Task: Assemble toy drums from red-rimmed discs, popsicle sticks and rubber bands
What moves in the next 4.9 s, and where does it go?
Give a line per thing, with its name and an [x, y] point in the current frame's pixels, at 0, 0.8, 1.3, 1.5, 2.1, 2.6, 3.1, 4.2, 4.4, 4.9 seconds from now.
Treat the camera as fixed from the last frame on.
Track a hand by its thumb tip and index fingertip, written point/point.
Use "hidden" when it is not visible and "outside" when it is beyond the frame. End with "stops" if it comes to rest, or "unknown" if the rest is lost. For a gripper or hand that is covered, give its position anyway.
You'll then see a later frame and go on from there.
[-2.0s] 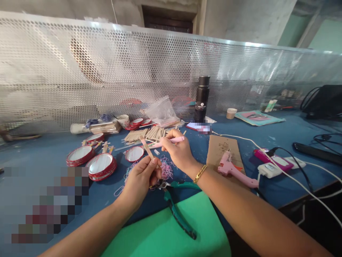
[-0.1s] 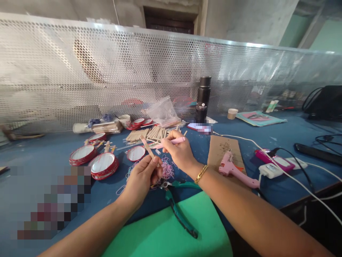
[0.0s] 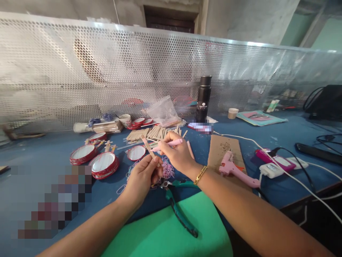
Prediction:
right hand: [160, 142]/[165, 149] [161, 140]/[167, 148] [162, 139]/[167, 147] [160, 142]/[165, 149] [161, 140]/[167, 148] [161, 140]/[166, 148] [161, 140]/[167, 148] [156, 142]/[154, 144] [151, 154]/[154, 149] [151, 154]/[158, 144]

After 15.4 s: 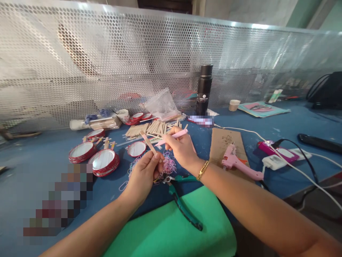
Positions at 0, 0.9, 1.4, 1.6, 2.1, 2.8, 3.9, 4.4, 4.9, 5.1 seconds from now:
right hand: [163, 136]/[168, 144] [159, 138]/[165, 144] [159, 138]/[164, 144] [159, 138]/[164, 144] [159, 138]/[164, 144] [161, 137]/[166, 145] [160, 136]/[158, 138] [163, 136]/[168, 142] stops

